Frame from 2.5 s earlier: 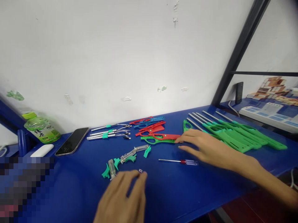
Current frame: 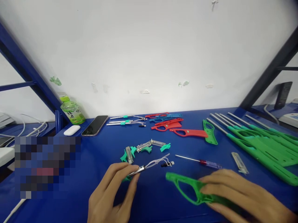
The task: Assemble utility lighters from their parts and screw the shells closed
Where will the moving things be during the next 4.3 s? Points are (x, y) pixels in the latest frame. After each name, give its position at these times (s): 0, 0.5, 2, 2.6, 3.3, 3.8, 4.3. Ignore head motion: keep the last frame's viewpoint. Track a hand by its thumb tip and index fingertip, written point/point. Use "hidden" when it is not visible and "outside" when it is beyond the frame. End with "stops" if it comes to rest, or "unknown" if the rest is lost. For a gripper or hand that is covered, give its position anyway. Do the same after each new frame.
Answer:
green lighter shell half: (201, 191) (188, 192) (189, 192) (187, 192) (187, 191) (189, 190) (190, 189)
metal nozzle tube with wires: (134, 173) (147, 183) (146, 187) (146, 186) stops
left hand: (132, 174)/(136, 169) (143, 184)/(148, 184) (148, 190)/(157, 193) (149, 189)/(152, 197) (148, 190)/(156, 192) (163, 190)/(169, 186) (160, 190)/(168, 186)
right hand: (216, 211)/(197, 191) (195, 200)/(188, 182) (194, 200)/(187, 186) (195, 210)/(191, 200) (196, 196)/(190, 192) stops

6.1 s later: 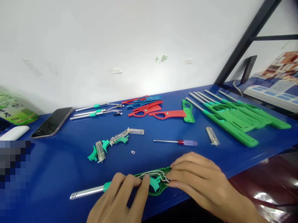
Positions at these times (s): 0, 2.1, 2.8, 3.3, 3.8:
right hand: (172, 182)/(168, 182) (170, 175)/(167, 179) (169, 173)/(163, 178) (175, 185)/(173, 184) (177, 179)/(173, 184)

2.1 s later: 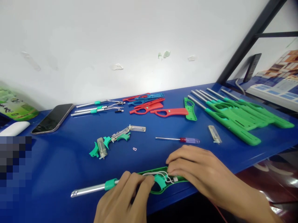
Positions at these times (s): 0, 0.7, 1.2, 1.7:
right hand: (173, 172)/(169, 176) (172, 170)/(165, 174) (178, 182)/(175, 181) (180, 176)/(175, 181)

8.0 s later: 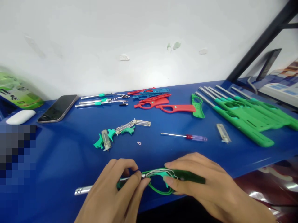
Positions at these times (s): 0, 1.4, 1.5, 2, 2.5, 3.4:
green lighter shell half: (174, 178) (174, 175) (174, 175) (173, 176) (175, 173) (173, 171)
clear fuel tank: (142, 123) (142, 123) (142, 123) (142, 123) (142, 123) (149, 123)
left hand: (138, 175)/(142, 178) (135, 183)/(151, 176) (135, 184)/(151, 177) (134, 181)/(150, 170) (131, 175)/(143, 165) (134, 139)/(137, 142)
right hand: (181, 187)/(164, 184) (184, 183)/(167, 180) (184, 183)/(167, 180) (185, 184)/(173, 176) (196, 159)/(186, 155) (152, 128)/(150, 121)

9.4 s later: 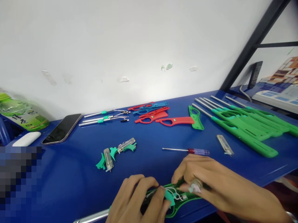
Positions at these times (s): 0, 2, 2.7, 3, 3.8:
clear fuel tank: (197, 185) (188, 200) (188, 191) (189, 190) (184, 176)
right hand: (184, 183)/(185, 193) (176, 174)/(179, 192) (184, 177)/(179, 191) (182, 176)/(184, 194) (180, 174)/(180, 182)

